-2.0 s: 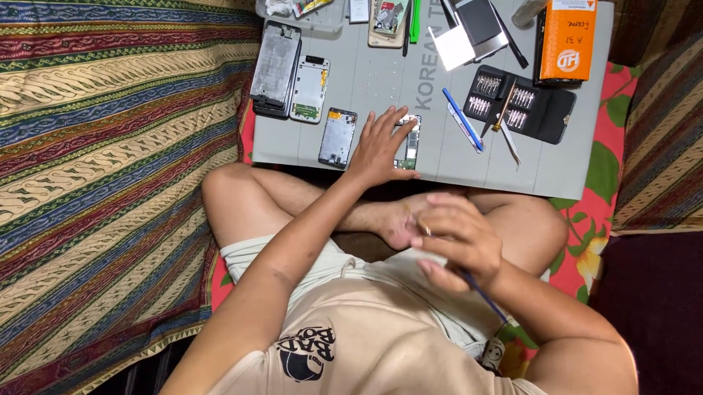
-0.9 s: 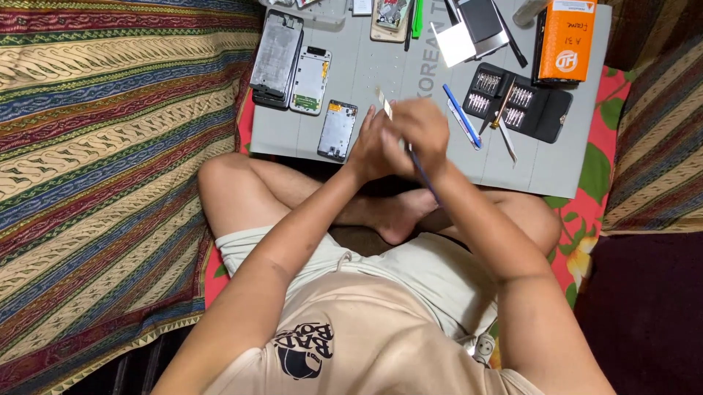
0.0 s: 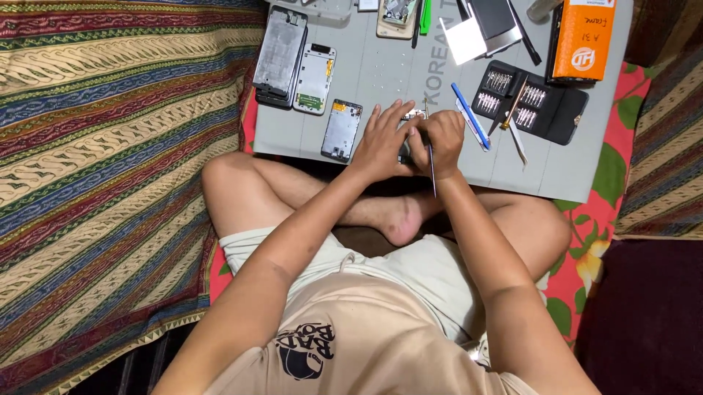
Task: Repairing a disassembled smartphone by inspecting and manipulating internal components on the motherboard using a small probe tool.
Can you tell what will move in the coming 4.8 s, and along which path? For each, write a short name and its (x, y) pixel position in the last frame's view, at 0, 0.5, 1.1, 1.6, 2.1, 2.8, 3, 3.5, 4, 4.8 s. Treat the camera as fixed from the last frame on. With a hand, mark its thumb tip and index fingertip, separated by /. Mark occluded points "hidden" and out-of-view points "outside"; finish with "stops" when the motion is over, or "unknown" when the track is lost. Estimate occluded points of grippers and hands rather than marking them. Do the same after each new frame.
thin blue-handled paintbrush: (429, 149) (431, 142) (481, 131) (466, 135) (464, 134) (464, 142) (465, 140) (464, 141) stops
right hand: (410, 126)/(418, 128) (421, 125)/(414, 117) (451, 122)/(447, 121) (440, 121)/(437, 122) (435, 123)/(437, 120) (440, 132)/(434, 131) (441, 130)/(437, 126) (439, 131)/(434, 129) stops

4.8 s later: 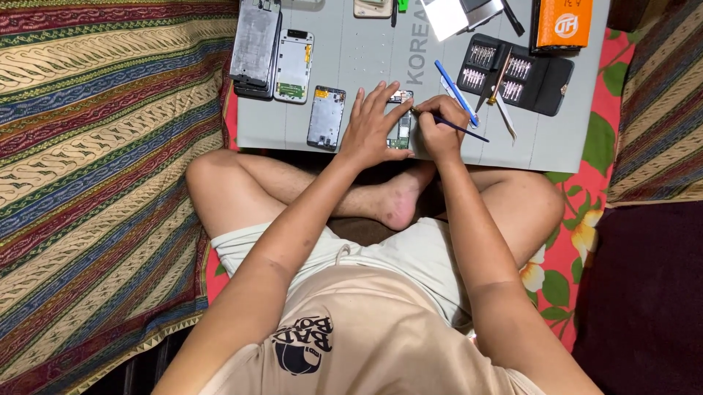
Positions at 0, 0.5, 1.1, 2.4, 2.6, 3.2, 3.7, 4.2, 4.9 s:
thin blue-handled paintbrush: (449, 124) (449, 123) (447, 123) (447, 123) (446, 123) (446, 123) (447, 123) (466, 112) (465, 105)
right hand: (427, 111)/(422, 113) (426, 110)/(421, 111) (425, 111)/(421, 111) (423, 110)/(419, 111) (422, 109)/(419, 109) (424, 109)/(420, 111) (426, 110)/(421, 111) (440, 104)/(436, 104) (440, 104)/(441, 96)

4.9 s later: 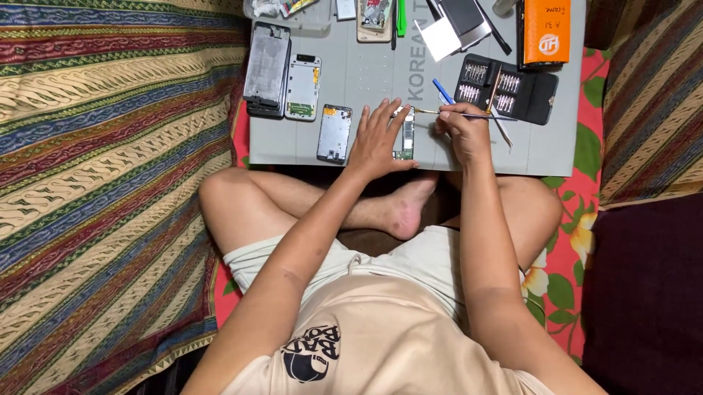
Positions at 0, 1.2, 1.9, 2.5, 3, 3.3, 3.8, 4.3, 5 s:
right hand: (444, 115)/(444, 108) (442, 114)/(437, 111) (442, 118)/(435, 114) stops

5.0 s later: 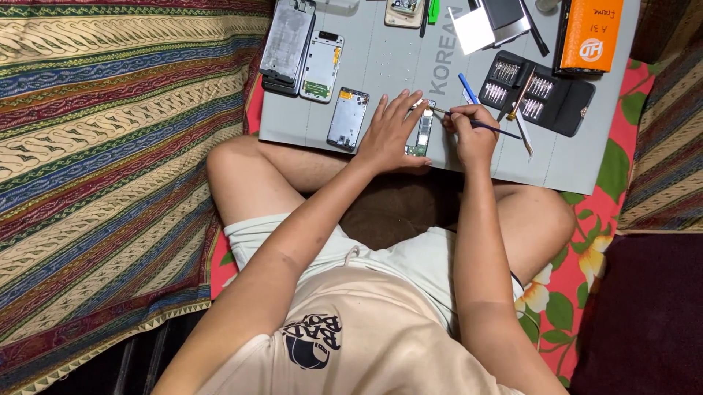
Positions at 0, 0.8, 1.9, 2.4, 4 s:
thin blue-handled paintbrush: (475, 124) (476, 126) (473, 128) (475, 121) (496, 157)

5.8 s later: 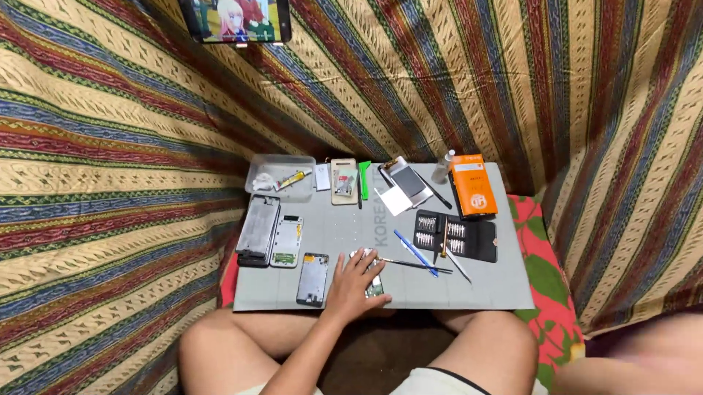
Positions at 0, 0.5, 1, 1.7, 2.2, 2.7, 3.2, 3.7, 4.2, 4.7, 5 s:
thin blue-handled paintbrush: (415, 266) (415, 266) (415, 266) (415, 266) (391, 259) (392, 258) (383, 254) (410, 252) (390, 228) (383, 227) (387, 231)
left hand: (392, 302)/(384, 265) (391, 291)/(382, 255) (384, 279)/(372, 246) (386, 280)/(378, 247) (389, 281)/(381, 248) (388, 276)/(381, 245) (389, 274)/(380, 242) (388, 273)/(367, 229) stops

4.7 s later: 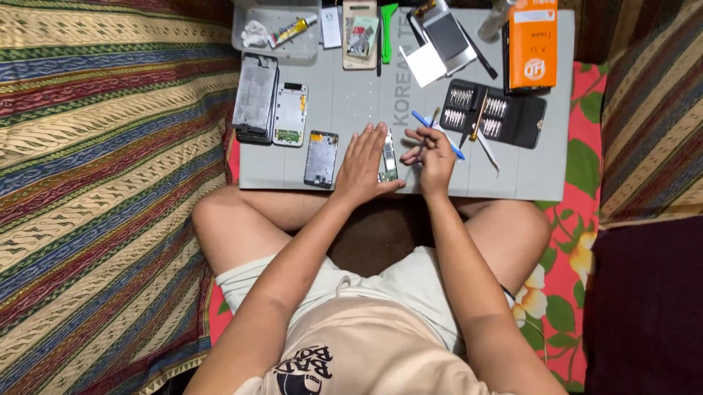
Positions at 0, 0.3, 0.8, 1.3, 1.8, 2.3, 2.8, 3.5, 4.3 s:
thin blue-handled paintbrush: (427, 136) (429, 145) (430, 157) (426, 157) stops
right hand: (423, 147)/(423, 130) (429, 139)/(427, 123) (416, 143)/(409, 132) (408, 148)/(403, 143) (408, 150)/(401, 147) stops

